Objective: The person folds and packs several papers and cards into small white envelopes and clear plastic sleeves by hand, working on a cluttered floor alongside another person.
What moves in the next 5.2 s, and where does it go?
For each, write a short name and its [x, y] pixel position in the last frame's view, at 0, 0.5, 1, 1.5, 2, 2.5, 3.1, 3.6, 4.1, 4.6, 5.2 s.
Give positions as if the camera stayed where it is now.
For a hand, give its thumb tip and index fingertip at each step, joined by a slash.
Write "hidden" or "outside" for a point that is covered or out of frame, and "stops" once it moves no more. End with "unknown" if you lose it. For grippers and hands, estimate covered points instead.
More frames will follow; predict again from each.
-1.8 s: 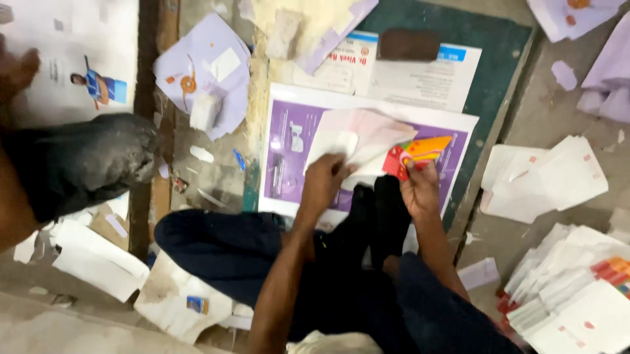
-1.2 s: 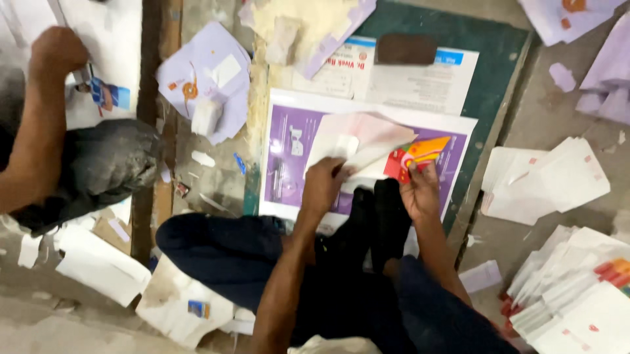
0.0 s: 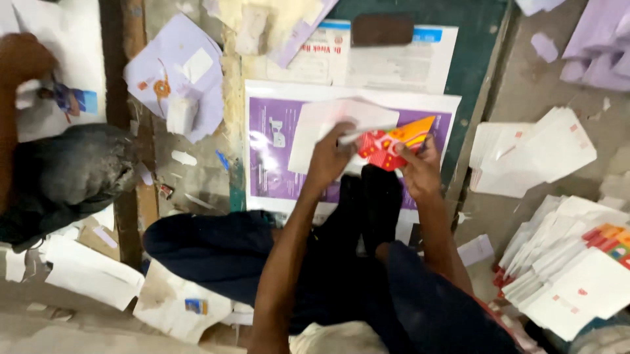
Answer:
left hand: [361, 152]/[356, 134] [344, 152]/[344, 139] [341, 159]/[336, 151] [339, 161]/[336, 149] [353, 155]/[347, 141] [340, 162]/[335, 152] [346, 161]/[340, 151] [342, 160]/[337, 149] [355, 166]/[348, 150] [357, 167]/[349, 153] [351, 164]/[347, 151]
right hand: [399, 148]/[412, 130] [404, 152]/[417, 129] [406, 153]/[418, 130] [404, 153]/[414, 134] [406, 148]/[412, 128] [403, 150]/[410, 130] [404, 148]/[409, 127] [405, 148]/[410, 129] [408, 155]/[411, 138] stops

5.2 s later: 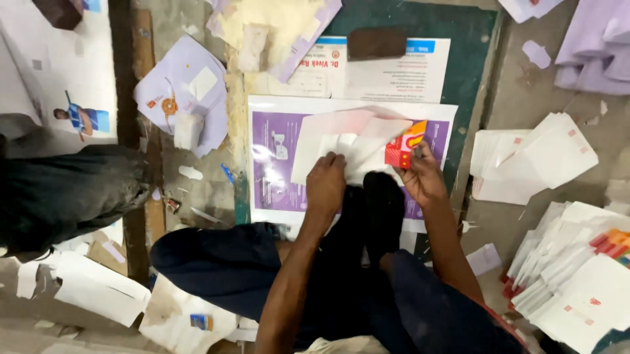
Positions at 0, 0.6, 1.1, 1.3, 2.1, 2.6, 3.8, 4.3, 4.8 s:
stack of white envelope blanks with red-orange print: [356, 146] [363, 142] [363, 140] [362, 140] [363, 139] [363, 137] [373, 131] [375, 128] [371, 134]
left hand: [352, 163]/[347, 151] [379, 162]/[380, 157] [359, 155]/[354, 141] [361, 152]/[358, 138] [380, 146]/[373, 133] [411, 149]/[391, 129] [372, 148]/[373, 138] [378, 149]/[371, 136] [384, 148]/[379, 134]
right hand: [412, 151]/[414, 136] [418, 149]/[422, 135] [414, 156]/[420, 136] [415, 154]/[422, 137] [413, 149]/[422, 131] [416, 152]/[425, 129] [436, 131]/[441, 118] [436, 129]/[443, 108] [433, 134]/[438, 114]

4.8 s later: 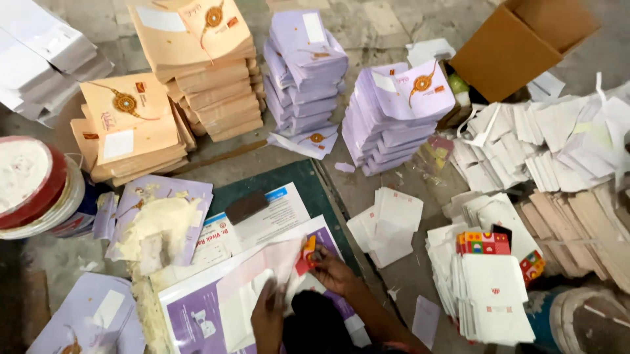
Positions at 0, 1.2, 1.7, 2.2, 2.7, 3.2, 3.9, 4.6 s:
stack of white envelope blanks with red-orange print: [268, 285] [268, 278] [264, 289] [256, 281] [253, 284] [248, 285] [262, 279] [268, 285]
left hand: [281, 291]/[274, 282] [287, 289]/[279, 282] [282, 293]/[276, 284] [268, 295]/[260, 288] [275, 289]/[259, 278] [251, 293]/[228, 277] [246, 328]/[241, 324] [224, 338]/[214, 341]
right hand: [314, 261]/[310, 245] [314, 258]/[307, 245] [314, 262]/[306, 247] [310, 263]/[304, 248] [292, 265]/[290, 253] [271, 304]/[259, 259] [265, 304]/[259, 277] [232, 334]/[214, 327]

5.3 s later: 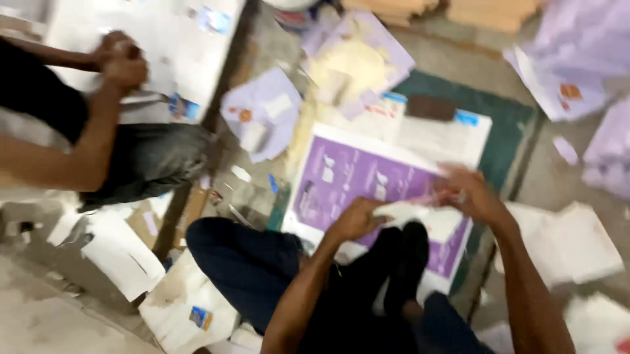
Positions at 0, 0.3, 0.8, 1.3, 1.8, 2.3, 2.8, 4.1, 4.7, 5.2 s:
stack of white envelope blanks with red-orange print: [423, 212] [388, 199] [426, 214] [429, 219] [433, 226] [431, 216] [428, 200] [420, 196] [416, 201] [413, 203]
left hand: [387, 216]/[391, 205] [361, 195]/[366, 180] [383, 195]/[410, 179] [388, 188]/[418, 183] [398, 193]/[424, 203] [398, 167]/[400, 190] [390, 196]/[388, 204] [388, 198]/[387, 199] [384, 169]/[385, 164] [380, 187]/[386, 185]
right hand: [432, 204]/[430, 180] [405, 220]/[394, 203] [428, 235]/[445, 210] [427, 227]/[442, 212] [433, 228]/[440, 214] [415, 223]/[429, 210] [423, 211]/[425, 194] [430, 200]/[434, 189] [434, 206]/[441, 196] [435, 207]/[437, 196]

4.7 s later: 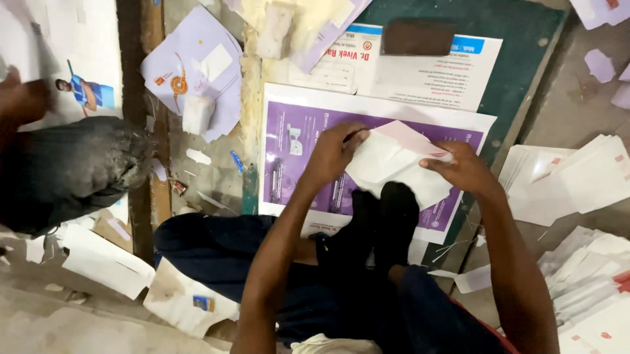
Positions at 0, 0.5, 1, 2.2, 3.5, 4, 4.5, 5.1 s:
stack of white envelope blanks with red-orange print: [399, 162] [395, 164] [376, 178] [408, 196] [399, 204] [392, 178] [393, 201] [393, 182]
left hand: [357, 133]/[357, 125] [355, 153]/[362, 149] [339, 179]/[344, 163] [379, 202]/[369, 158] [379, 209]/[388, 193] [380, 190]/[380, 169] [370, 158]/[370, 145] [368, 180]/[368, 163]
right hand: [420, 162]/[426, 147] [420, 166]/[421, 148] [411, 198]/[409, 176] [408, 193]/[424, 190] [413, 201]/[442, 167] [396, 181]/[409, 168] [397, 168]/[412, 155] [387, 184]/[405, 171]

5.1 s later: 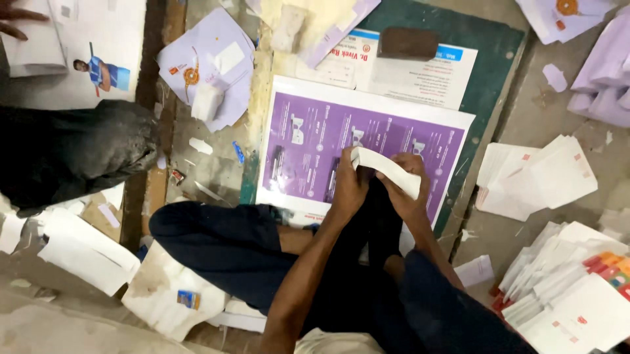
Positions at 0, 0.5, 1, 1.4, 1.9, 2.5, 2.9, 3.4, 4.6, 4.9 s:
stack of white envelope blanks with red-orange print: [384, 171] [373, 165] [366, 156] [367, 146] [347, 149] [341, 144] [342, 147] [344, 146] [302, 157] [296, 153]
left hand: [361, 170]/[361, 153] [359, 155]/[347, 154] [361, 150]/[351, 145] [348, 141]/[340, 142] [339, 154]/[331, 149] [358, 157]/[356, 152] [326, 153]/[311, 140] [310, 143]/[302, 147] [271, 155]/[267, 166] [315, 158]/[312, 164]
right hand: [378, 172]/[395, 160] [374, 160]/[380, 144] [383, 155]/[389, 140] [352, 166]/[356, 133] [341, 168]/[347, 141] [356, 165]/[356, 130] [346, 163]/[360, 130] [343, 156]/[346, 149] [302, 172]/[304, 140] [328, 162]/[313, 132]

